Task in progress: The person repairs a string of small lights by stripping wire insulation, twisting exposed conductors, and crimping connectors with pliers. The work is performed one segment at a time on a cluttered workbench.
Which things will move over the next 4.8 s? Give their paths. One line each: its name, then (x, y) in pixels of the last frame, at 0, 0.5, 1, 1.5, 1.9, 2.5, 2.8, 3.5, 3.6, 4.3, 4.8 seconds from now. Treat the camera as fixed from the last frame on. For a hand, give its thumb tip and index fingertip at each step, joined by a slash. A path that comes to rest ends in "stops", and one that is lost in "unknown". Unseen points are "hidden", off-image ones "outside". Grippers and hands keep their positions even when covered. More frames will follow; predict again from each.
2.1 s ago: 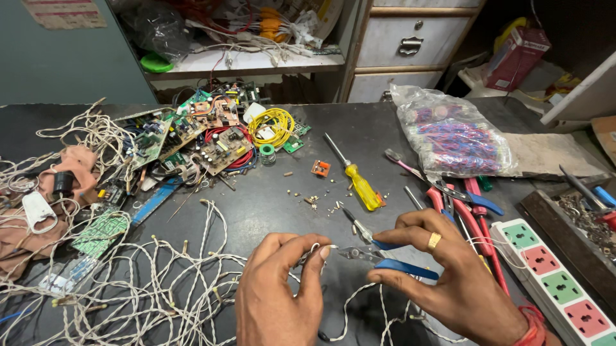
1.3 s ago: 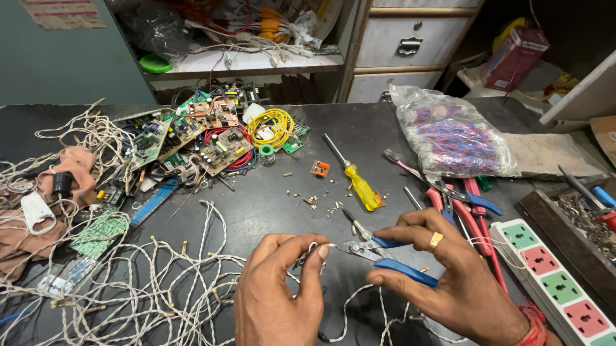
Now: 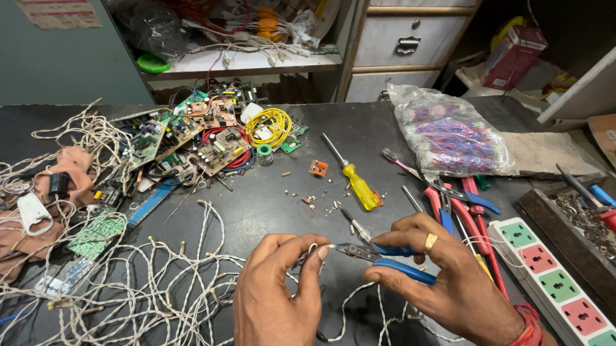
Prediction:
blue-handled wire cutters: (377, 257) (378, 257) (376, 257) (378, 257) (379, 260) (372, 275) (376, 249) (374, 253) (374, 253) (381, 257) (435, 227)
right hand: (372, 282)/(375, 246) (373, 281)/(377, 256) (372, 283)/(376, 256) (373, 282)/(376, 258) (377, 276)/(375, 266) (390, 252)/(365, 282) (373, 270)/(379, 228) (372, 277)/(378, 232) (372, 276)/(378, 235) (378, 269)/(373, 256) (417, 223)/(425, 211)

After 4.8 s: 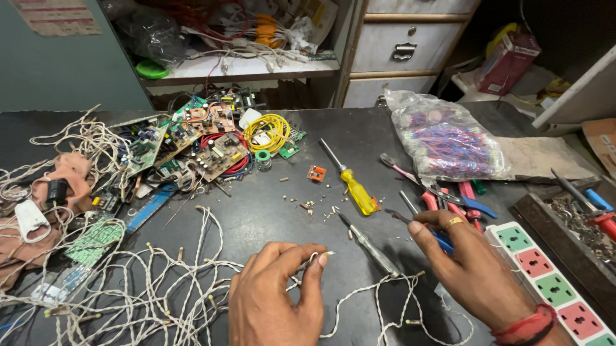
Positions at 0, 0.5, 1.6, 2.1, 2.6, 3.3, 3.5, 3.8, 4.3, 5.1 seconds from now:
blue-handled wire cutters: (429, 234) (408, 229) (406, 260) stops
clear voltage tester screwdriver: (372, 248) (372, 248) (415, 237) (399, 247) (398, 246) (401, 240) (400, 241) (399, 242) (398, 248) (395, 250)
white string of small lights: (315, 258) (315, 260) (315, 262) (332, 277) (335, 282) (335, 278) (334, 278) (335, 279) (336, 283) (326, 280)
left hand: (320, 263)/(320, 252) (323, 264)/(318, 250) (324, 263)/(319, 252) (333, 282)/(337, 274) (335, 287)/(341, 278) (330, 287)/(337, 275) (332, 288)/(338, 276) (332, 288)/(338, 276) (337, 289)/(341, 279) (328, 283)/(331, 274)
right hand: (412, 230)/(420, 218) (381, 219)/(394, 205) (449, 206)/(447, 188) (433, 210)/(415, 198) (435, 208)/(416, 199) (443, 201)/(416, 194) (440, 203)/(413, 196) (439, 204)/(413, 198) (439, 209)/(414, 202) (430, 214)/(406, 207)

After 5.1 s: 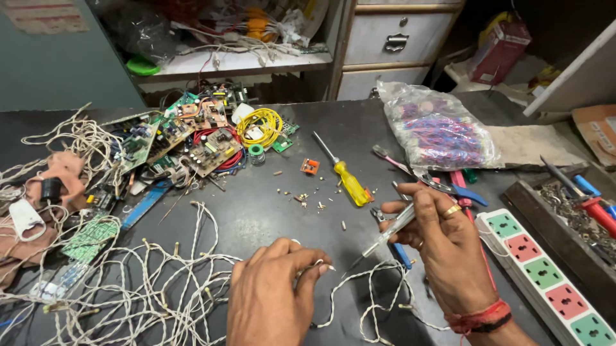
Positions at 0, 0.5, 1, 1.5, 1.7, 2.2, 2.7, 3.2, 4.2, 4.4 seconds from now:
clear voltage tester screwdriver: (389, 234) (390, 230) (389, 229) (389, 227) (388, 228) (388, 227) (419, 217) (409, 236) (400, 251) (403, 248)
white string of small lights: (321, 264) (327, 266) (327, 267) (327, 266) (327, 266) (327, 266) (324, 261) (310, 243) (321, 235) (320, 237)
left hand: (324, 267)/(327, 258) (328, 272)/(331, 263) (327, 274)/(329, 266) (327, 273)/(328, 266) (328, 273)/(330, 265) (326, 274)/(330, 267) (326, 269)/(330, 260) (319, 244)/(311, 239) (286, 261)/(281, 242) (288, 285)/(287, 261)
right hand: (424, 197)/(400, 191) (423, 195)/(400, 189) (424, 193)/(399, 187) (423, 191)/(399, 186) (424, 192)/(399, 187) (423, 190)/(399, 185) (449, 181)/(424, 176) (377, 242)/(380, 249) (364, 251)/(362, 246) (366, 246)/(367, 240)

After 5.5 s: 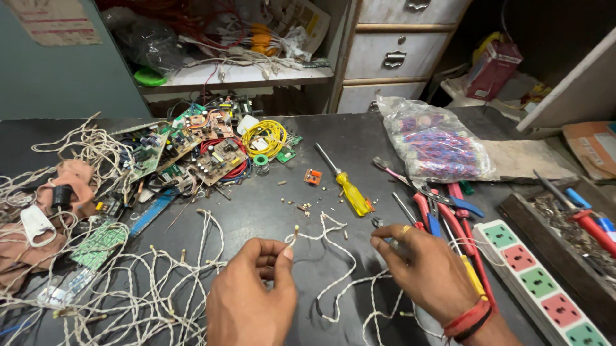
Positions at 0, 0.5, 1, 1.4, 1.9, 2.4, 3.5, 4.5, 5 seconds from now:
clear voltage tester screwdriver: (402, 252) (387, 259) (379, 274) (377, 272) (380, 270) (381, 268) (438, 246) (399, 266) (401, 266)
white string of small lights: (296, 240) (312, 255) (324, 276) (330, 275) (337, 272) (340, 270) (345, 278) (342, 265) (341, 264)
left hand: (291, 252)/(281, 253) (301, 261)/(295, 256) (310, 286)/(311, 277) (320, 285)/(319, 274) (332, 285)/(327, 268) (335, 276)/(328, 271) (333, 291)/(332, 277) (333, 279)/(332, 255) (329, 274)/(330, 257)
right hand: (374, 245)/(377, 235) (357, 255)/(348, 247) (347, 271)/(339, 260) (343, 270)/(344, 268) (347, 268)/(342, 267) (351, 264)/(349, 263) (474, 211)/(455, 227) (358, 262)/(354, 266) (356, 262)/(348, 263)

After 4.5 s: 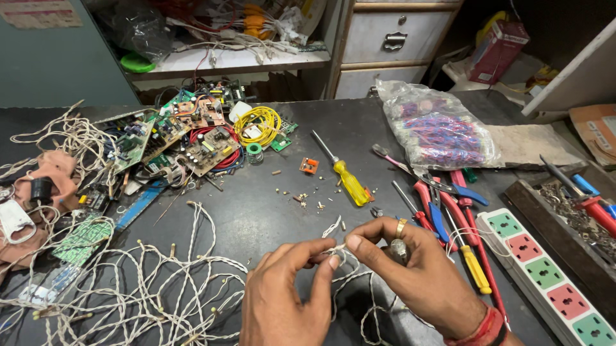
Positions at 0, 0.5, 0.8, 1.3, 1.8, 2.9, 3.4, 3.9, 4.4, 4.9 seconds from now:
clear voltage tester screwdriver: (398, 252) (400, 251) (402, 250) (410, 261) (403, 250) (446, 234) (434, 238) (420, 248) (415, 253) (414, 252)
white string of small lights: (339, 251) (338, 250) (341, 250) (344, 253) (345, 251) (346, 257) (350, 264) stops
left hand: (330, 266)/(329, 241) (326, 260)/(327, 243) (333, 257)/(332, 240) (336, 260)/(334, 246) (337, 260)/(334, 248) (337, 267)/(338, 258) (344, 270)/(343, 266) (346, 277)/(344, 278) stops
right hand: (356, 248)/(352, 252) (353, 248)/(345, 249) (358, 251)/(355, 247) (409, 220)/(377, 229) (358, 250)/(350, 244) (507, 196)/(471, 209) (522, 205)/(483, 217) (507, 231)/(465, 241) (497, 237)/(456, 245) (497, 240)/(457, 248)

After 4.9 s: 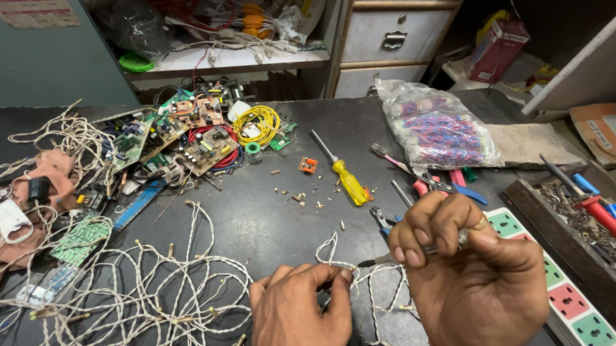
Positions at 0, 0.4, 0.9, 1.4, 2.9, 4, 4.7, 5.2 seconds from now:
clear voltage tester screwdriver: (412, 252) (407, 252) (391, 235) (399, 232) (413, 242) (390, 260) (403, 267) (396, 249)
white string of small lights: (349, 269) (348, 268) (335, 263) (334, 257) (307, 265) (313, 254) (335, 232) (328, 248)
left hand: (345, 279)/(342, 282) (345, 277)/(340, 280) (329, 268)/(324, 266) (329, 260)/(325, 259) (255, 266)/(251, 252) (367, 299)/(363, 279) (321, 262)/(297, 223) (324, 260)/(318, 249)
right hand: (496, 239)/(455, 248) (483, 243)/(445, 247) (454, 212)/(403, 211) (468, 217)/(421, 207) (380, 252)/(384, 244) (355, 268)/(356, 277) (363, 247)/(360, 263) (355, 253)/(352, 247)

